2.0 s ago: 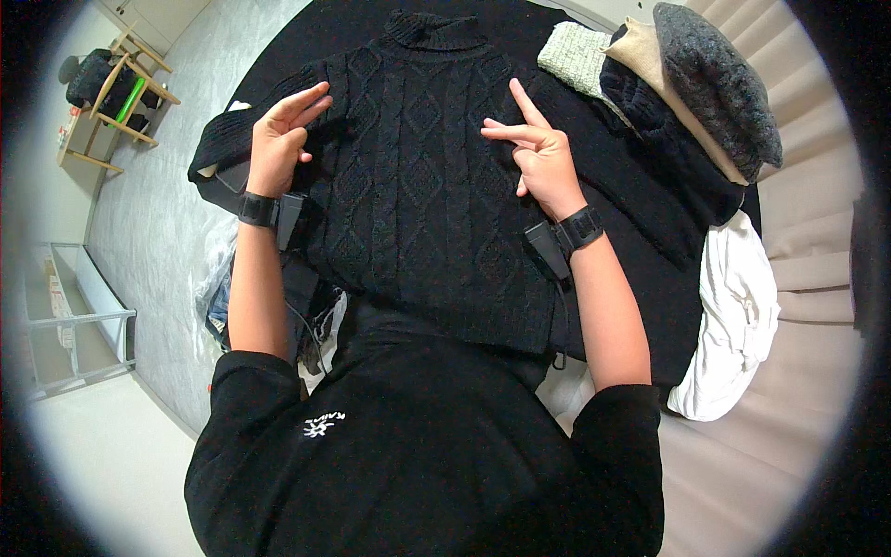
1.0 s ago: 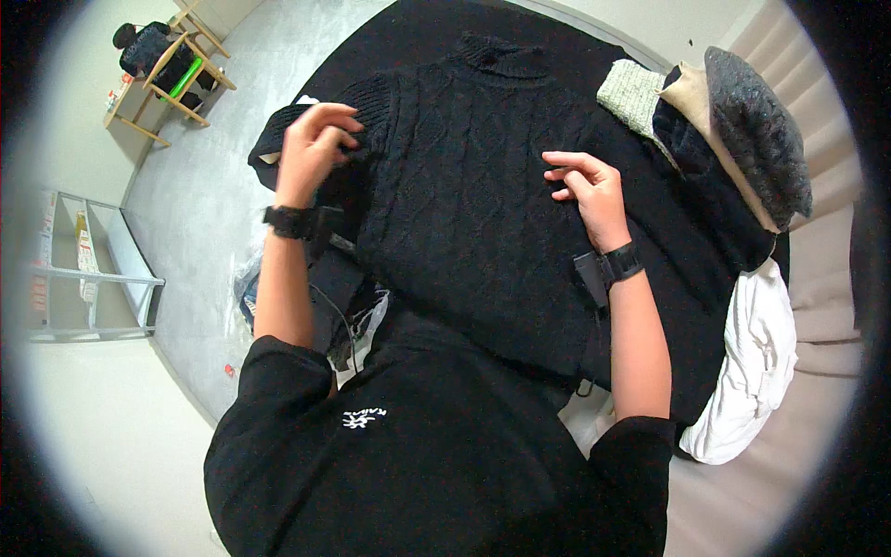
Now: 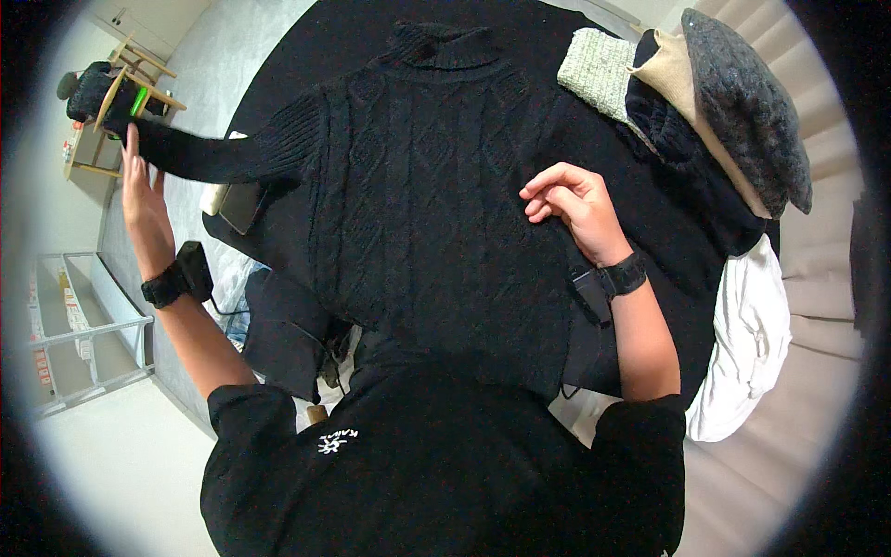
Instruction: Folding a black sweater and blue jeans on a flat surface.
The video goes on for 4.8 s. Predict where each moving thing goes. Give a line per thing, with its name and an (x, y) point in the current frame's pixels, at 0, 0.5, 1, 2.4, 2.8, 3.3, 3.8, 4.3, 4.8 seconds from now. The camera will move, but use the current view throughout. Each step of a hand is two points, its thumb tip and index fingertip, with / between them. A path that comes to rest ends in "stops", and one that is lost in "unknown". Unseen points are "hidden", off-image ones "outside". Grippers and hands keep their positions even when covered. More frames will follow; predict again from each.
left hand: (132, 156)/(132, 125) (430, 199)/(458, 159) (304, 113)/(302, 95) (355, 104)/(369, 112) (333, 94)/(357, 84) (327, 108)/(321, 87) (296, 184)/(303, 155) (308, 313)/(353, 278) (339, 99)/(364, 83)
right hand: (545, 187)/(530, 187) (545, 193)/(526, 191) (539, 164)/(539, 141) (823, 252)/(759, 137) (558, 194)/(551, 155) (548, 177)/(544, 166) (582, 258)/(570, 235) (573, 360)/(542, 320) (596, 320)/(609, 326)

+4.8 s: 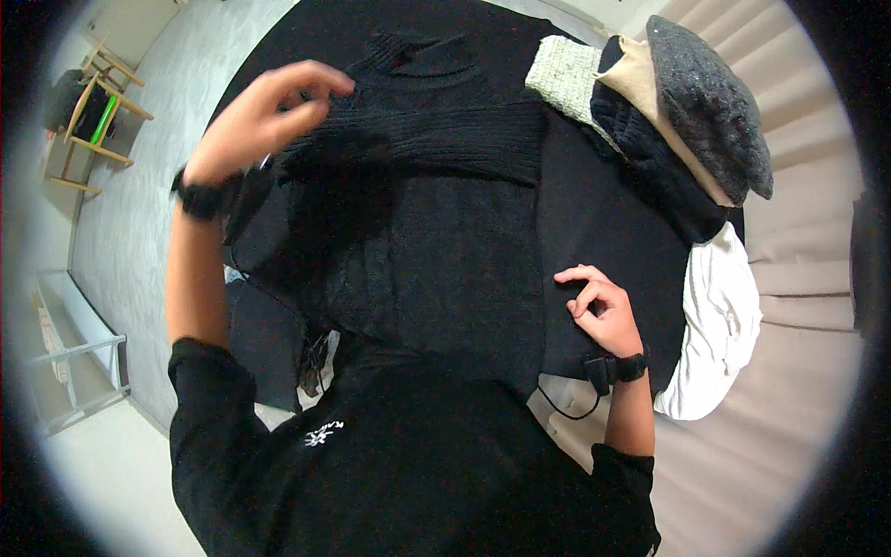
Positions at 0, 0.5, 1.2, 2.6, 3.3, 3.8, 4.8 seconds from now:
black cable-knit turtleneck sweater: (420, 209) (424, 200) (417, 219) (408, 107) (443, 203) (447, 204) (540, 150)
left hand: (321, 106)/(346, 90) (387, 55)/(398, 33) (285, 311)/(327, 289) (329, 85)/(297, 67) (317, 185)/(305, 159) (321, 198)/(303, 158) (274, 65)/outside
right hand: (570, 310)/(583, 315) (576, 318)/(589, 314) (543, 369)/(528, 322) (487, 108)/(520, 70) (557, 219)/(575, 175) (557, 221)/(585, 167) (728, 246)/(777, 173)

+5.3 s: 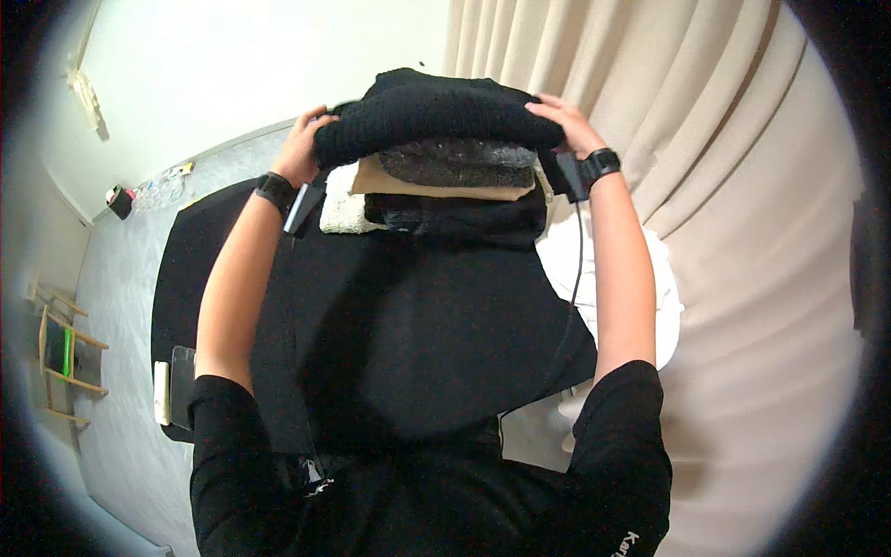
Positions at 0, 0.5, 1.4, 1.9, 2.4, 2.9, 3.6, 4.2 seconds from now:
black cable-knit turtleneck sweater: (434, 109) (449, 114) (446, 112) (450, 122) (444, 133) (445, 117) (543, 129) (573, 131)
stack of folded sweaters: (439, 184) (439, 184) (439, 184) (449, 204) (450, 212) (460, 190) (553, 186) (589, 185)
white garment: (585, 272) (603, 272) (600, 296) (590, 289) stops
left hand: (343, 127)/(348, 109) (336, 149)/(337, 125) (325, 190)/(320, 187) (348, 214)/(354, 204) (362, 203)/(367, 201) (374, 182)/(380, 179) (522, 171)/(520, 169) (516, 167)/(510, 163)
right hand: (541, 103)/(544, 97) (598, 214)/(614, 188) (605, 273)/(608, 251) (542, 191)/(537, 184) (534, 179)/(522, 183) (542, 152)/(533, 153) (627, 170)/(625, 164) (652, 149)/(649, 138)

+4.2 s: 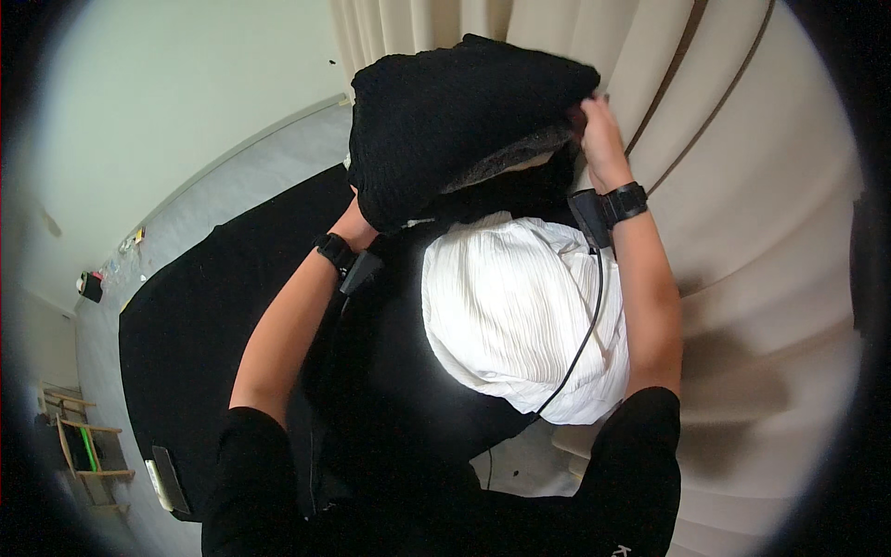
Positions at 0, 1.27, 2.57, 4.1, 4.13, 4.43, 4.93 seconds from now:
black cable-knit turtleneck sweater: (459, 109) (439, 96) (456, 114) stops
stack of folded sweaters: (501, 170) (433, 171) stops
left hand: (394, 181)/(396, 171) (345, 116)/(324, 98) (389, 477)/(404, 435) outside outside outside outside
right hand: (576, 102)/(571, 85) (536, 99)/(532, 51) (407, 482)/(386, 469) (299, 529)/(293, 525) stops

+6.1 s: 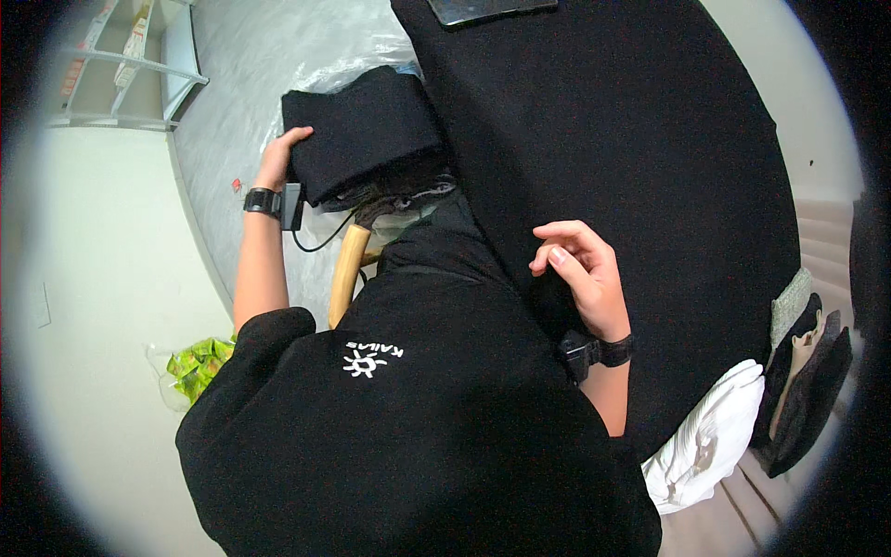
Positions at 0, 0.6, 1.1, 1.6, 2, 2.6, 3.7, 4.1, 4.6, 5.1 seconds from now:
black trousers: (362, 135) (363, 132) (375, 144) (384, 142) (366, 144) (249, 1) (693, 180) (698, 188) (680, 170) (643, 172)
left hand: (308, 129)/(315, 135) (308, 130)/(300, 135) (334, 162)/(317, 148) (346, 167)/(342, 173) (317, 154)/(319, 155) outside (671, 282)/(718, 258) (700, 305)/(697, 268) (736, 251)/(719, 231) (432, 83)/(431, 113)

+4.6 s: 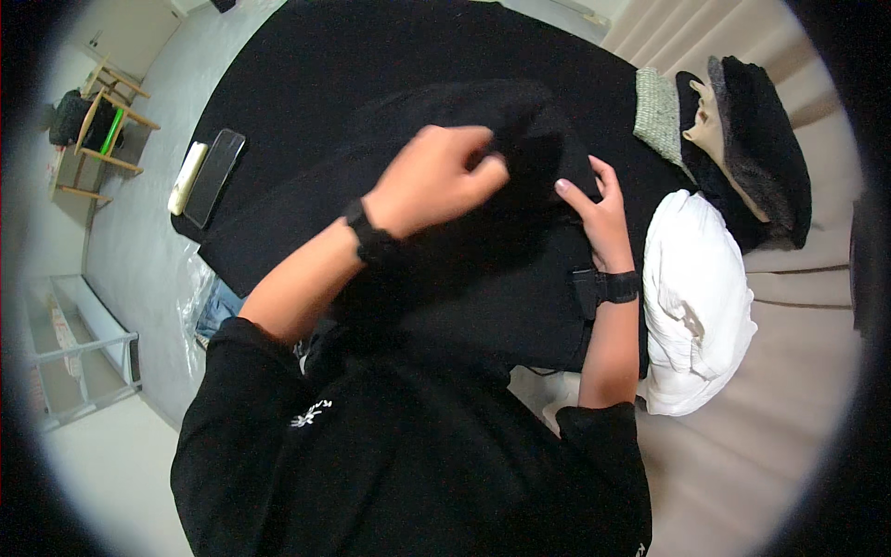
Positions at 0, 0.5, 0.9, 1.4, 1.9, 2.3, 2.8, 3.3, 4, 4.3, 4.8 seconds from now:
black trousers: (404, 160) (377, 197) (361, 203) (361, 189) (420, 150) (419, 150) (432, 153) (415, 147) (441, 127) (471, 85) (473, 162)
left hand: (497, 164)/(471, 167) (221, 278)/(238, 294) (231, 297)/(253, 296) (178, 268)/(183, 240) (231, 154)/(230, 132) (238, 147)/(231, 134) (228, 125)/(223, 113) (235, 124)/(230, 114) (201, 86)/(206, 71) (168, 106)/(167, 89) (168, 118)/(171, 87)
right hand: (561, 185)/(583, 160) (581, 173)/(589, 158) (580, 175)/(594, 156) (589, 159)/(593, 139) (624, 220)/(647, 199) (428, 161)/(459, 101) (513, 142)/(516, 100) (434, 164)/(462, 104) (752, 119)/(746, 81) (769, 237)/(774, 204) (721, 231)/(733, 202)

